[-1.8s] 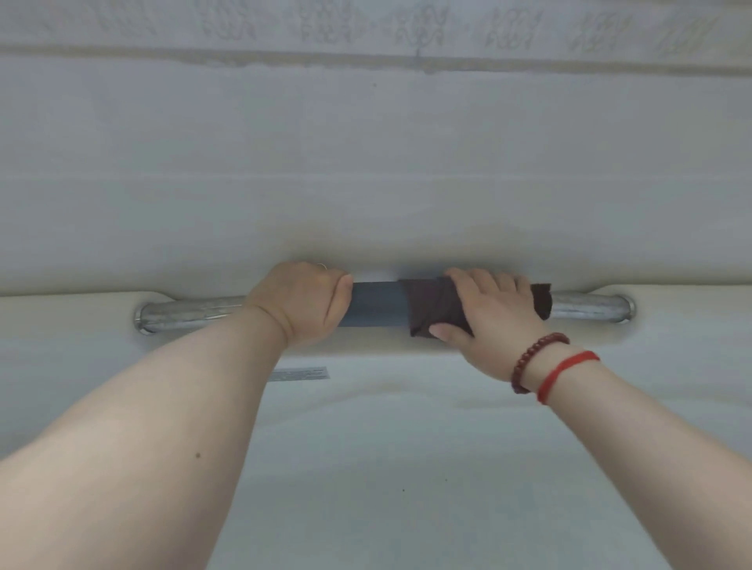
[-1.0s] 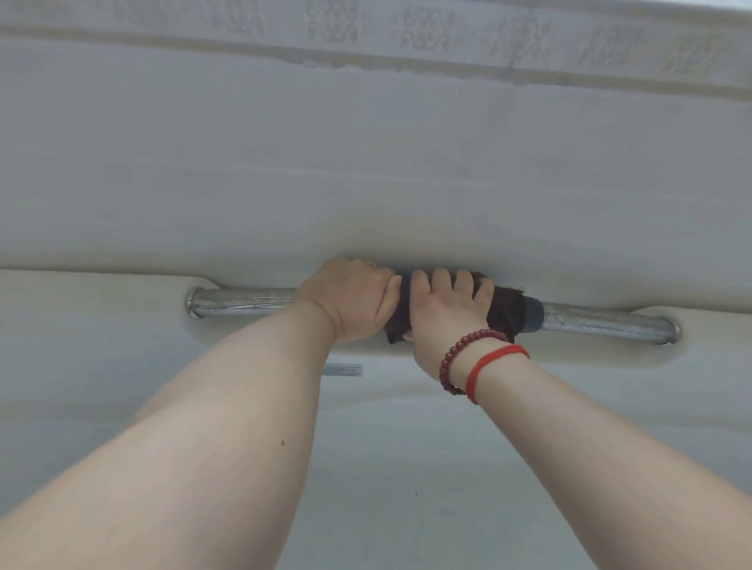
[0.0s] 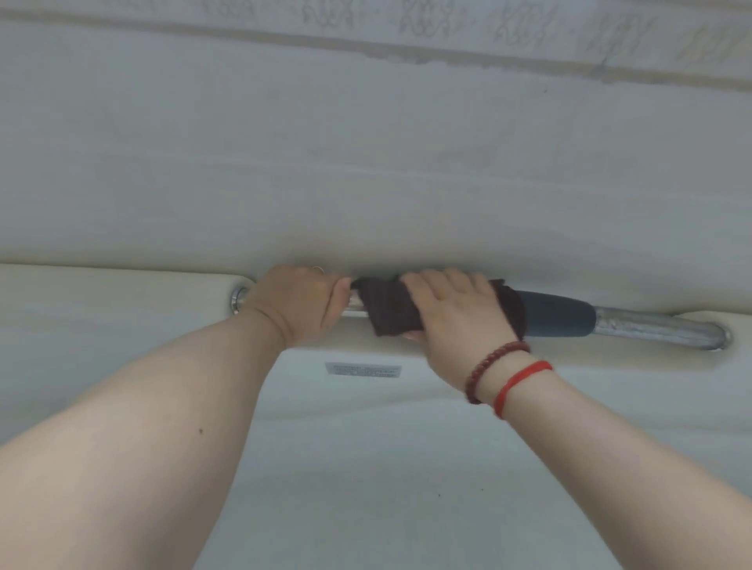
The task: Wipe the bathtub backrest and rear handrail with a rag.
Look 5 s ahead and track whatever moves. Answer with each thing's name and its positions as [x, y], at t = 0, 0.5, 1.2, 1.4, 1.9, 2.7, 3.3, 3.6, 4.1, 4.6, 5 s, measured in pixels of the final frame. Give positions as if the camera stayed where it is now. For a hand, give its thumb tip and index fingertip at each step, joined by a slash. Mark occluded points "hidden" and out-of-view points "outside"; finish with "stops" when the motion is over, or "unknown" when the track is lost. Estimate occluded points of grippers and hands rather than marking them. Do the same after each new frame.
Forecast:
dark brown rag: [432, 304] [428, 304] [440, 303] [439, 306] [439, 305] [399, 304] [319, 306] [305, 303] [305, 299] [313, 299] [312, 299]
left hand: [340, 282]/[321, 308] [349, 283]/[336, 284] [353, 272]/[344, 278] [284, 333]/[274, 291] [189, 338]/[189, 269] [192, 340]/[196, 267] [184, 314]/[195, 261] [185, 325]/[197, 261] [185, 312]/[201, 258] [41, 307]/[54, 249] [45, 322]/[52, 250]
right hand: [413, 327]/[416, 292] [407, 349]/[409, 299] [415, 319]/[409, 282] [416, 322]/[407, 283] [406, 322]/[405, 282] [375, 354]/[370, 318] [278, 319]/[285, 278] [257, 315]/[264, 274] [264, 313]/[268, 279] [268, 314]/[276, 282] [269, 312]/[274, 276]

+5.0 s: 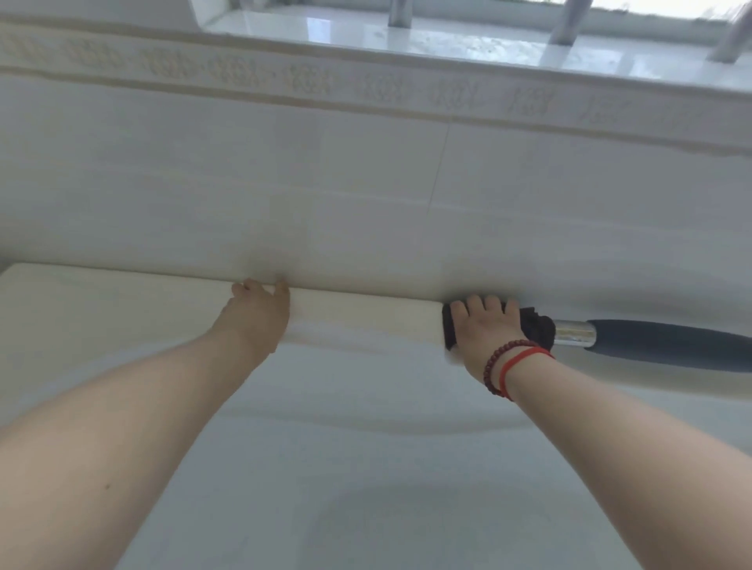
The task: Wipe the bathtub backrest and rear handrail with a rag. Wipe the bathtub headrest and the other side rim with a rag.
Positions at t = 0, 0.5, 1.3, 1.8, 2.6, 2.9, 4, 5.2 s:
dark brown rag: [498, 326] [485, 315] [386, 330] [384, 314] [364, 310] [365, 313] [294, 313] [276, 307]
left hand: [264, 333]/[269, 272] [269, 326]/[276, 272] [268, 328]/[275, 274] [271, 330]/[275, 273] [237, 322]/[253, 274] [151, 346]/[169, 304] [151, 332]/[184, 308] [153, 332]/[174, 314]
right hand: [458, 335]/[455, 303] [457, 300]/[460, 291] [356, 381]/[348, 331] [350, 328]/[366, 275] [329, 325]/[344, 276] [331, 327]/[346, 277] [265, 351]/[267, 303] [236, 336]/[247, 272]

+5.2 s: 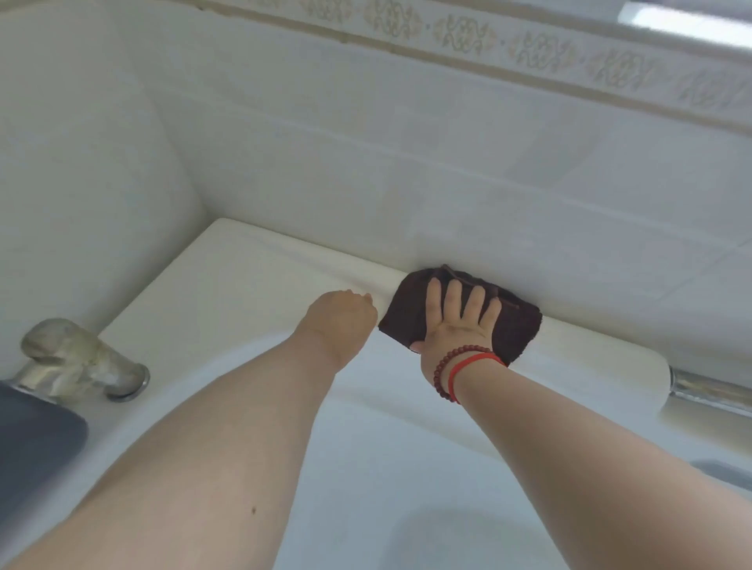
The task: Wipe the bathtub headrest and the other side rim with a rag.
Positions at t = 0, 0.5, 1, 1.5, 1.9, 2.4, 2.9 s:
dark brown rag: [461, 314] [463, 313] [374, 299] [341, 281] [337, 297] stops
left hand: [346, 312]/[358, 298] [259, 335]/[277, 288] [257, 336]/[278, 287] [258, 328]/[277, 284] [254, 326]/[274, 293] [128, 360]/[148, 301] outside
right hand: [412, 333]/[435, 271] [414, 331]/[439, 272] [335, 323]/[327, 274] [299, 298]/[292, 263] [290, 330]/[293, 283] stops

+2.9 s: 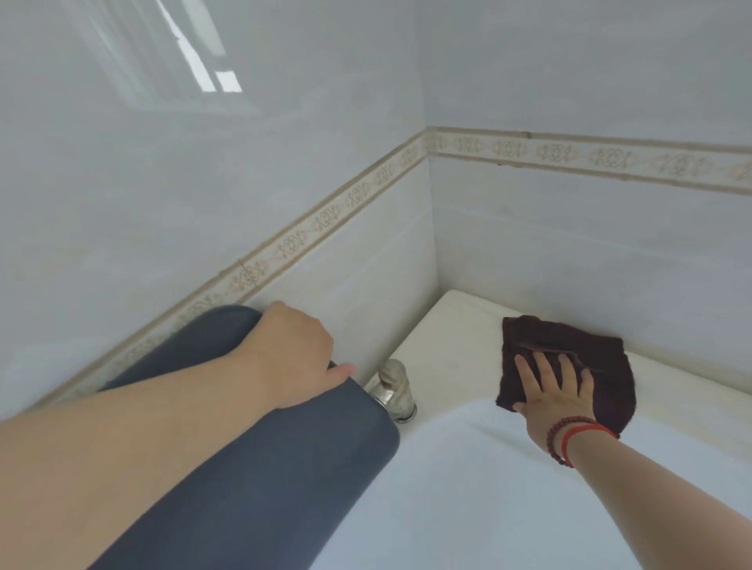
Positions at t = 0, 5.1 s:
left hand: [360, 360]/[303, 368] [195, 461]/[257, 449]

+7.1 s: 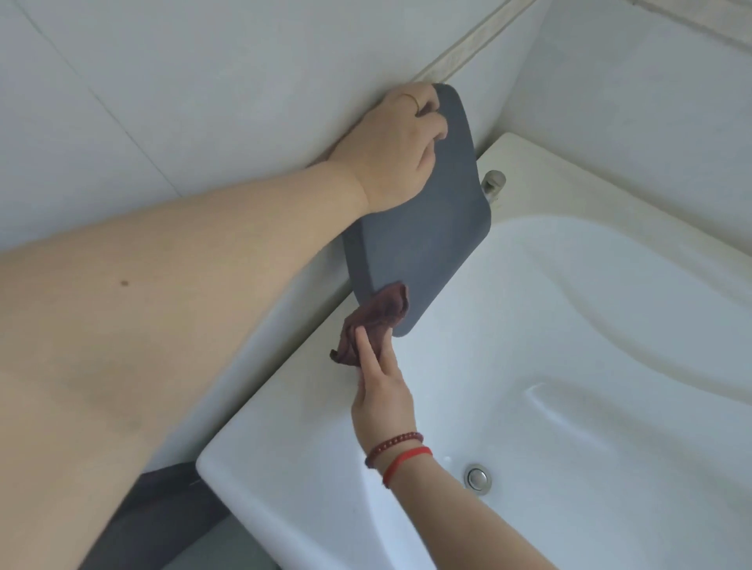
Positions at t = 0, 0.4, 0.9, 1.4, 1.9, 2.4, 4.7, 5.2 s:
dark brown rag: [371, 323] [385, 378] [344, 380] [342, 383] [328, 393] [311, 412] [290, 479] [312, 500]
left hand: [430, 136]/[434, 133] [386, 204]/[412, 152] [335, 284]/[354, 294] [295, 326]/[316, 327] [269, 341]/[302, 331] [249, 363]/[279, 347] [237, 434]/[260, 413] [255, 441]/[275, 423]
right hand: [375, 380]/[359, 322] [388, 419]/[368, 382] [305, 417]/[318, 375] [295, 402]/[309, 356] [293, 430]/[295, 386] [285, 453]/[267, 419] [264, 562]/[238, 496] [282, 568]/[291, 502]

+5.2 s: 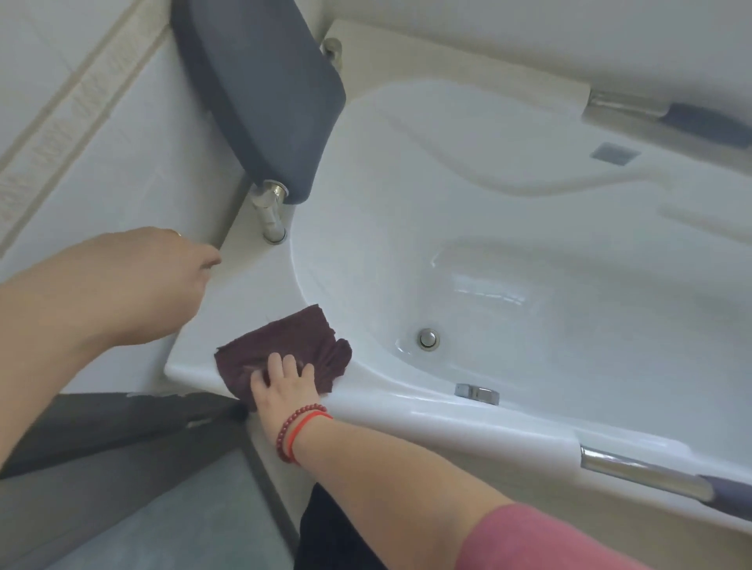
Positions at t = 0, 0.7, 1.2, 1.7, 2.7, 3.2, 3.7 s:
dark brown rag: [283, 354] [309, 366] [329, 379] [367, 394] [447, 416] [416, 409] [491, 427]
left hand: [195, 253]/[211, 257] [228, 207]/[244, 202] [309, 261]/[333, 251] [347, 372]/[356, 365] [394, 366]/[402, 362] [457, 355]/[458, 352] [539, 371]/[527, 369]
right hand: [279, 407]/[266, 363] [303, 402]/[299, 355] [324, 406]/[324, 361] [346, 412]/[351, 370] [415, 478]/[437, 414] [401, 429]/[408, 386] [496, 462]/[483, 400]

